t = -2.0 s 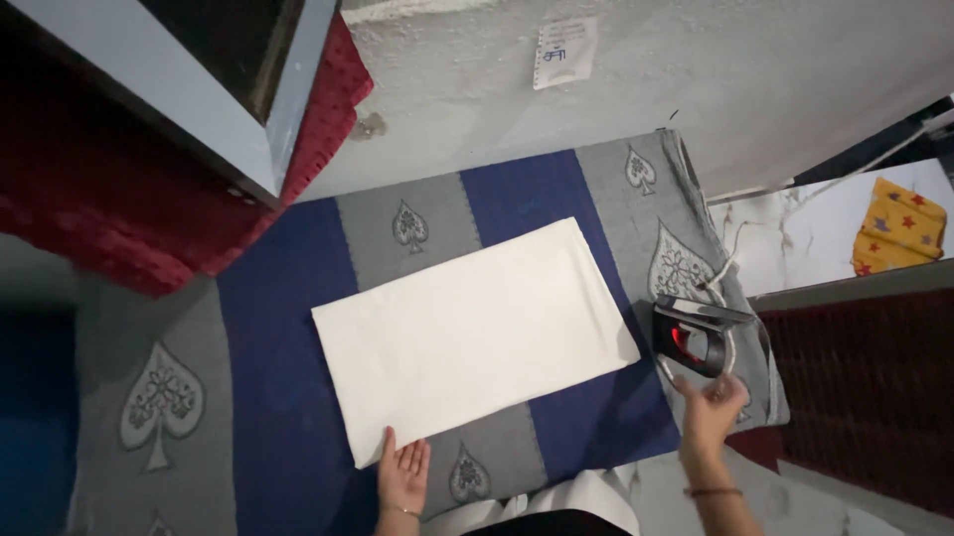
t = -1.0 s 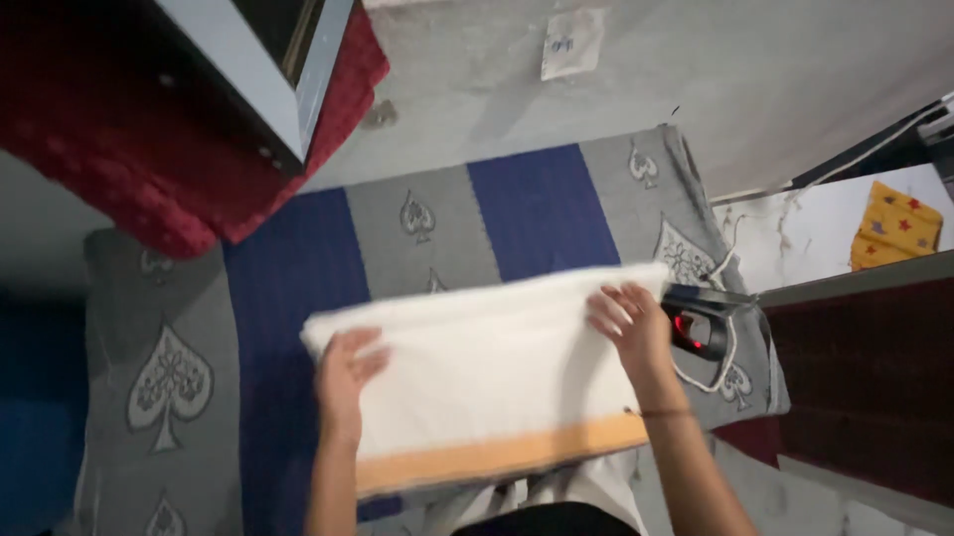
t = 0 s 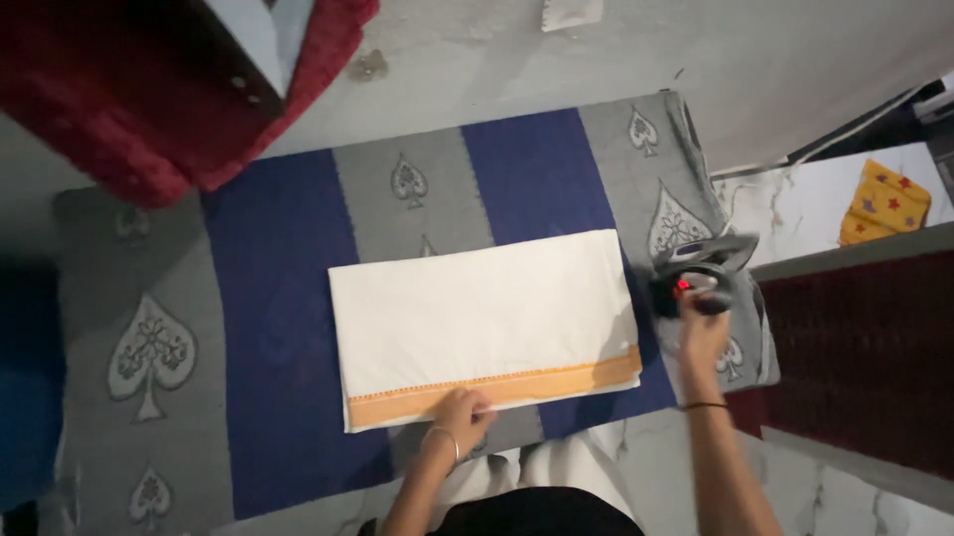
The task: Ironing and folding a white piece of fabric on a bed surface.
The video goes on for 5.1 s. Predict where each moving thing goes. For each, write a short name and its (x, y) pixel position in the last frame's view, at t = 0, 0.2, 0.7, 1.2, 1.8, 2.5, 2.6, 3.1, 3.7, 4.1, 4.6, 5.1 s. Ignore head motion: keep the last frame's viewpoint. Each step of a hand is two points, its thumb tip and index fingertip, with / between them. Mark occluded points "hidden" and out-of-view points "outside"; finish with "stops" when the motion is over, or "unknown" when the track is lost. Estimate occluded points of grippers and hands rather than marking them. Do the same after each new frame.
black and silver corded iron: (698, 277) (688, 325) (419, 374) (379, 357) (381, 322) (431, 279) (441, 294) (498, 330) (514, 375) (600, 296) (586, 326) (619, 287)
left hand: (492, 413)/(483, 408) (479, 437)/(478, 442) (358, 408)/(336, 407) (353, 411)/(339, 407) (352, 415)/(338, 410) (413, 380)/(393, 370) (412, 379)/(395, 369) (417, 361)/(391, 335) (419, 361)/(391, 331) (421, 360)/(392, 329) (423, 341)/(384, 319) (419, 340)/(382, 318)
right hand: (688, 294)/(697, 299) (683, 300)/(701, 297) (398, 397)/(402, 368) (362, 380)/(358, 352) (370, 335)/(363, 317) (416, 275)/(421, 250) (428, 294)/(430, 275) (488, 334)/(496, 316) (492, 385)/(508, 359) (595, 276)/(617, 278) (582, 321)/(597, 314) (627, 264)/(641, 261)

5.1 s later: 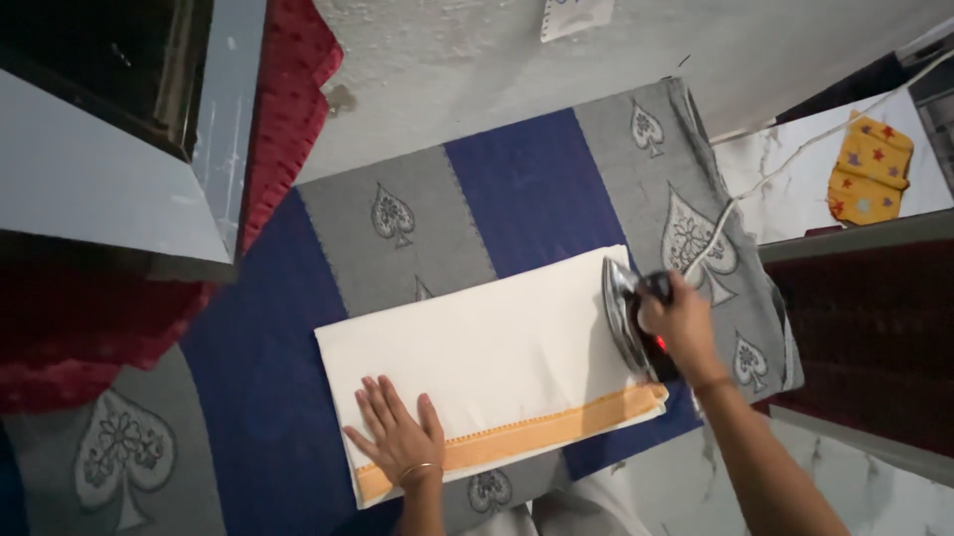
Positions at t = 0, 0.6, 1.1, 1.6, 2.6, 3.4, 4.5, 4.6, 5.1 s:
white cloth with orange border: (489, 372) (489, 372) (489, 372) (489, 372) (489, 372) (489, 372) (476, 367) (473, 368) (462, 381)
black and silver corded iron: (638, 319) (661, 319) (497, 352) (533, 376) (623, 325) (633, 306) (684, 340) stops
left hand: (422, 399)/(378, 378) (406, 408)/(367, 383) (387, 351)/(354, 327) (388, 350)/(355, 324) (389, 347)/(358, 322) (392, 349)/(359, 325) (344, 417)/(322, 421) (345, 428)/(324, 433) (339, 482)/(342, 456)
right hand: (645, 292)/(659, 287) (657, 294)/(687, 293) (490, 350)/(498, 322) (531, 374)/(540, 357) (638, 307)/(652, 302) (647, 283)/(666, 271) (685, 379)/(686, 368) (690, 384)/(691, 372) (685, 409)/(726, 368)

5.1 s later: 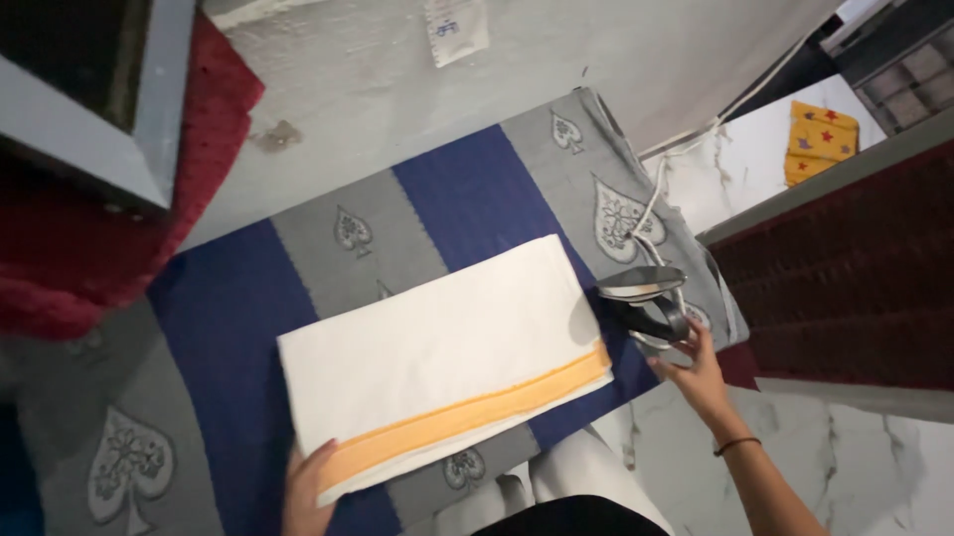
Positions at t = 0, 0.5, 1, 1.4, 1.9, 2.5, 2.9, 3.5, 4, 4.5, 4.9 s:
white cloth with orange border: (443, 365) (461, 355) (476, 353) (468, 355) (466, 355) (465, 353) (469, 356) (443, 358) (469, 365) (469, 365) (478, 362)
left hand: (338, 470)/(338, 443) (453, 397)/(425, 346) (523, 403)/(523, 378) (499, 476)/(503, 450) (504, 476)/(513, 430) (461, 482)/(469, 445) (456, 488)/(457, 449) (475, 432)/(462, 409) (470, 445)/(460, 436) (484, 441)/(467, 434) (493, 441)/(472, 436)
right hand: (653, 361)/(684, 318) (702, 412)/(724, 402) (558, 385)/(566, 374) (534, 388)/(550, 383) (532, 376)/(536, 364) (523, 388)/(546, 367) (515, 364)/(532, 355) (422, 388)/(422, 308) (526, 376)/(523, 330) (504, 350)/(497, 295) (519, 351)/(520, 294)

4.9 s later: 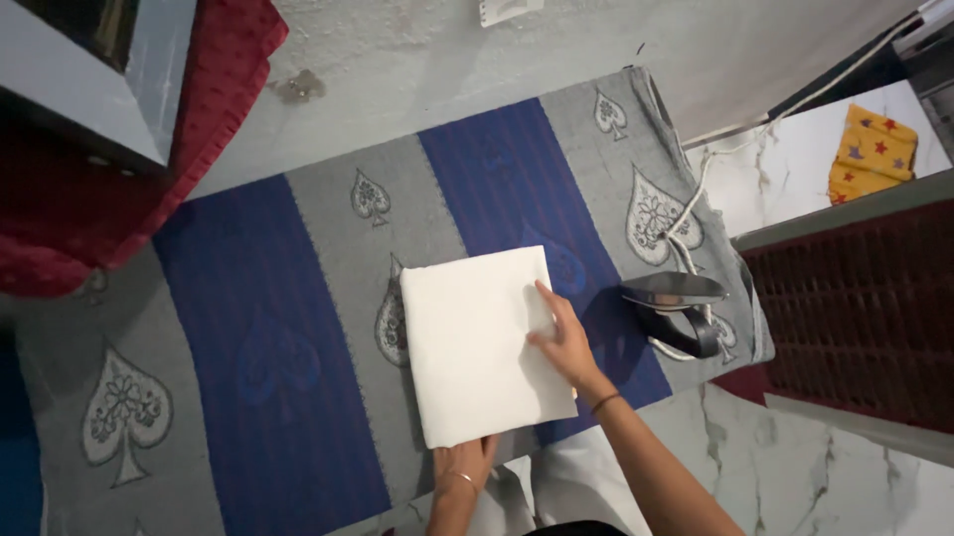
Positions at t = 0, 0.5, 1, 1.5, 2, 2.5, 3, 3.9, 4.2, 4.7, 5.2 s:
black and silver corded iron: (674, 310) (674, 310) (674, 310) (674, 310) (674, 310) (670, 304) (497, 349) (435, 309) (457, 295) (510, 300) (513, 398)
left hand: (496, 428)/(474, 419) (490, 374)/(470, 336) (485, 356)/(455, 321) (476, 305)/(452, 271) (494, 407)/(467, 366) (591, 439)/(589, 391) (542, 463)/(543, 418) (494, 375)/(502, 409) (493, 375)/(498, 407) (499, 376)/(507, 412) (462, 378)/(488, 425)
right hand: (533, 341)/(540, 282) (523, 359)/(526, 320) (509, 347)/(530, 308) (508, 296)/(528, 259) (586, 398)/(615, 366) (675, 324)/(681, 318) (485, 370)/(489, 340) (421, 311)/(437, 287) (452, 280)/(478, 269) (510, 283)/(532, 278) (503, 382)/(529, 370)

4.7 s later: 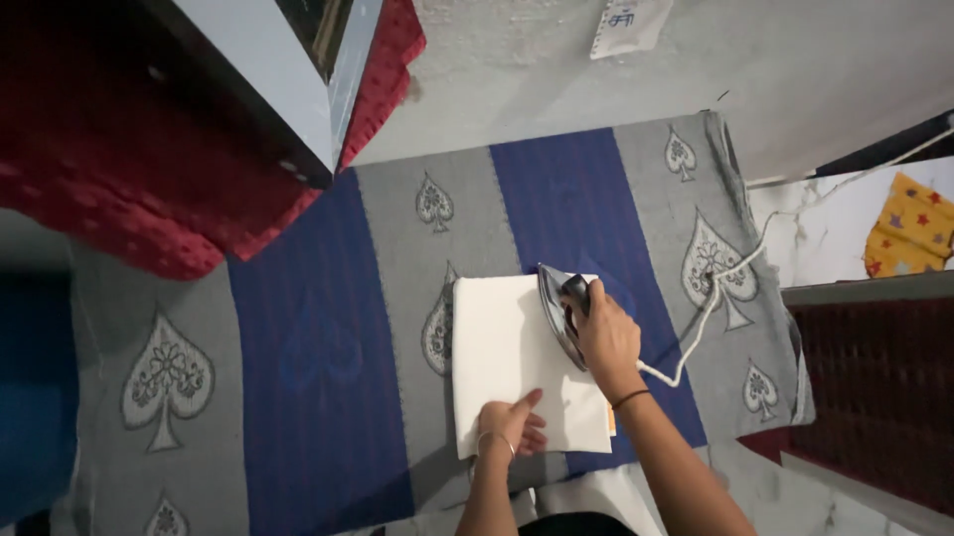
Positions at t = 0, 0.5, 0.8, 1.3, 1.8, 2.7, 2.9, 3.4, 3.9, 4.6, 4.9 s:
white cloth with orange border: (531, 365) (531, 365) (531, 365) (531, 365) (531, 365) (522, 351) (540, 346) (562, 356) (551, 379) stops
black and silver corded iron: (572, 314) (564, 409) (529, 400) (504, 433) (596, 432) (644, 420) (668, 431) (734, 448) (674, 427) (549, 423) (514, 392)
left hand: (539, 386)/(539, 424) (503, 383)/(520, 433) (440, 424)/(464, 474) (405, 418)/(415, 412) (478, 400)/(474, 397) (482, 368)/(467, 357) (522, 349)/(511, 324) (622, 465)/(640, 408) (555, 450)/(538, 407) (464, 382)/(433, 361) (450, 367)/(447, 367)
right hand: (570, 297)/(591, 296) (550, 394)/(576, 386) (506, 404)/(522, 383) (484, 468)/(490, 436) (591, 446)/(598, 426) (639, 411)/(662, 407) (663, 415)/(689, 425) (742, 429)/(756, 439) (661, 423)/(689, 415) (538, 423)/(561, 410) (492, 392)/(518, 379)

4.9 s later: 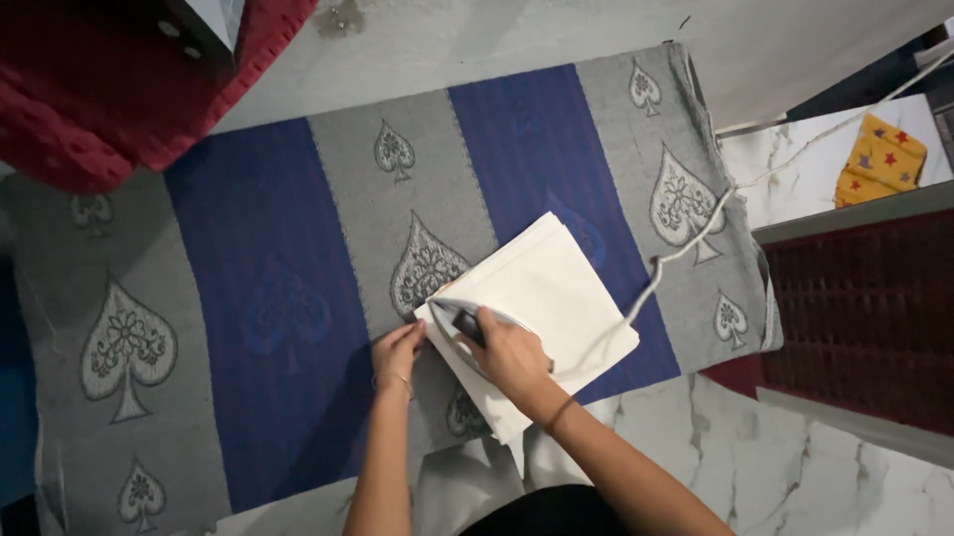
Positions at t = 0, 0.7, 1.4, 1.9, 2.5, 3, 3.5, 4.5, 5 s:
white cloth with orange border: (528, 325) (528, 325) (528, 325) (528, 325) (528, 325) (528, 325) (528, 325) (525, 323) (535, 301)
black and silver corded iron: (480, 335) (512, 329) (549, 293) (574, 303) (603, 302) (625, 315) (593, 367) (689, 296) (692, 288)
left hand: (423, 325)/(422, 326) (434, 314)/(408, 311) (516, 317)/(481, 286) (546, 327)/(488, 288) (513, 343)/(486, 288) (505, 341)/(486, 290) (453, 364)/(441, 354) (493, 365)/(491, 365) (509, 300)/(508, 291)
right hand: (458, 338)/(484, 323) (507, 329)/(526, 310) (545, 286)/(568, 282) (571, 301)/(594, 292) (597, 287)/(622, 286) (620, 299)/(645, 294) (583, 374)/(600, 363) (683, 301)/(708, 289) (686, 311)/(700, 307)

